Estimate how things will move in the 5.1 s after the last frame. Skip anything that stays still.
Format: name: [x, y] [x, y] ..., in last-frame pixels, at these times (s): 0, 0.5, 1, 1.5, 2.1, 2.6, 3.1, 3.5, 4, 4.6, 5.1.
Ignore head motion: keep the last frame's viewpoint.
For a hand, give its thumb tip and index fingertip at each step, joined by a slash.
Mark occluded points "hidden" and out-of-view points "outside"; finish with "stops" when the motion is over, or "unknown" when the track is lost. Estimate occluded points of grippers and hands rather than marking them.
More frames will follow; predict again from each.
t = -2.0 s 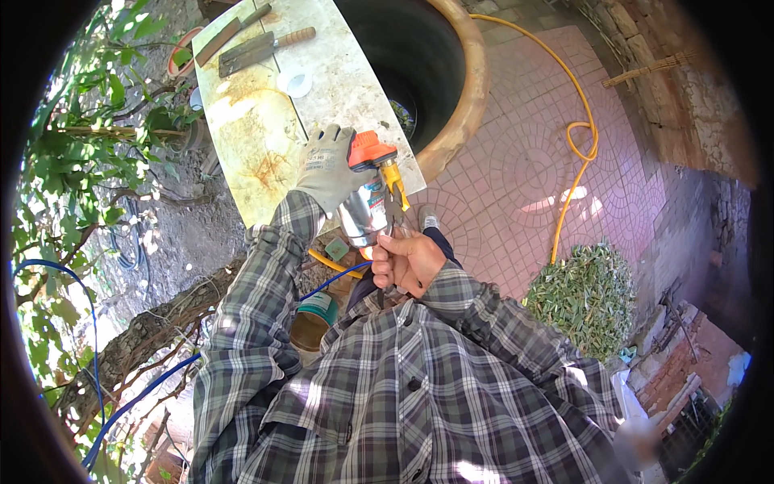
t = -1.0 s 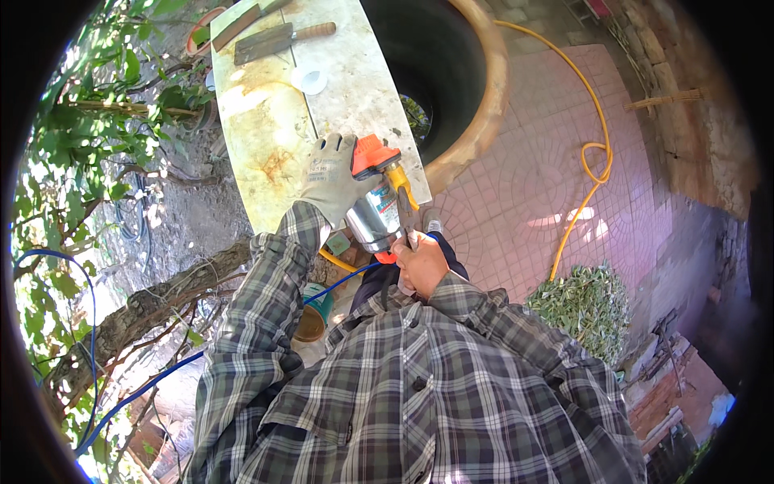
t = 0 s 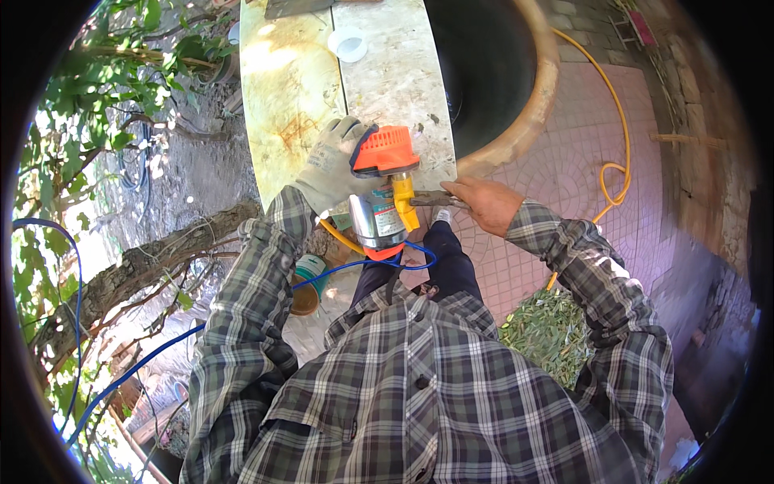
silver and orange water pump: [379, 196] [374, 199] [383, 196] [395, 196] [405, 200] [401, 204] [408, 195] [402, 192] [414, 201] [412, 207] [408, 206]
metal pliers: [440, 198] [431, 207] [442, 205] [454, 205] [456, 229] [434, 247] [411, 228] [417, 238] [468, 227] [456, 233] [457, 229]
left hand: [378, 180]/[373, 127] [374, 187]/[371, 130] [389, 179]/[384, 129] [409, 176]/[403, 129] [413, 181]/[403, 132] [404, 188]/[399, 137] [417, 179]/[409, 128] [410, 172]/[402, 120] [432, 179]/[424, 135] [427, 188]/[420, 138] [418, 190]/[402, 140]
right hand: [468, 208]/[445, 185] [456, 211]/[446, 199] [474, 215]/[468, 209] [476, 218]/[480, 219] [457, 251]/[453, 250] [430, 251]/[419, 253] [380, 232]/[384, 231] [405, 227]/[403, 239] [455, 252]/[459, 256] [448, 255]/[452, 249] [452, 249]/[457, 240]

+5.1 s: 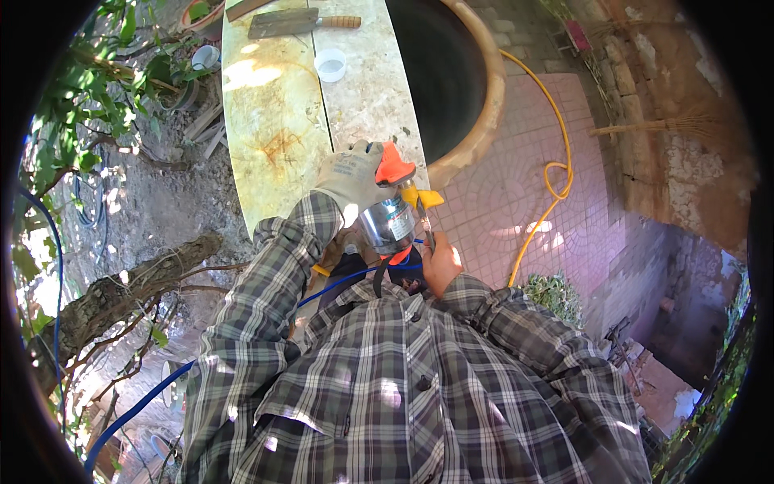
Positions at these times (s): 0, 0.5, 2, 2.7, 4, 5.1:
silver and orange water pump: [385, 209] [387, 207] [370, 212] [375, 205] [374, 191] [360, 199]
metal pliers: [427, 230] [426, 226] [409, 246] [407, 235] [407, 231] [390, 227]
left hand: [393, 194]/[375, 151] [392, 187]/[375, 147] [377, 190]/[371, 153] [380, 181]/[373, 144] [386, 170]/[380, 126] [401, 153]/[379, 145]
right hand: [425, 248]/[428, 240] [425, 250]/[429, 240] [411, 270]/[386, 267] [386, 264]/[394, 257] [400, 238]/[398, 233] [374, 245]/[377, 243]

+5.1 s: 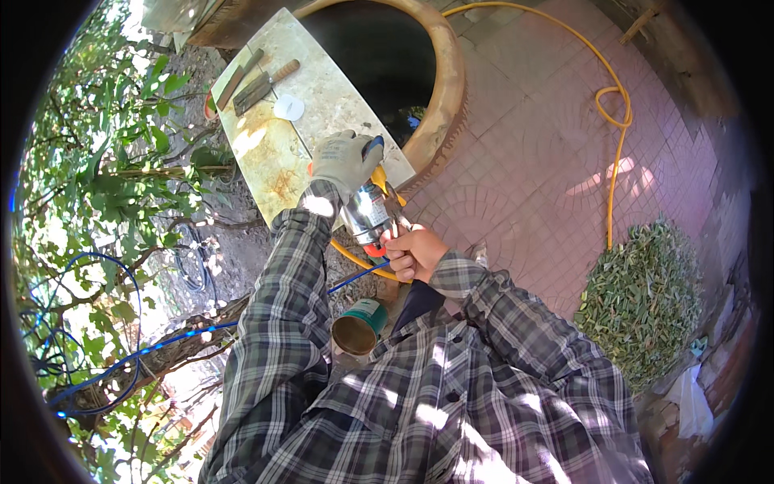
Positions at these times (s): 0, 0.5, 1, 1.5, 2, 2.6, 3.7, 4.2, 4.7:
metal pliers: [397, 220] [386, 228] [388, 246] [392, 230] [390, 231] [401, 221] [402, 222] [417, 213] [389, 213]
left hand: [381, 146]/[367, 148] [367, 149]/[360, 144] [360, 154]/[356, 148] [374, 150]/[366, 148] [373, 152]/[365, 146] [382, 144]/[373, 149] [380, 134]/[371, 140] [386, 130]/[377, 140] [397, 136]/[384, 142]
right hand: [386, 242]/[388, 239] [380, 258]/[371, 246] [404, 282]/[384, 262] [391, 257]/[379, 250] [389, 247]/[375, 252] [391, 242]/[393, 250] [390, 241]/[391, 245] [410, 238]/[411, 239] [386, 235]/[371, 240]

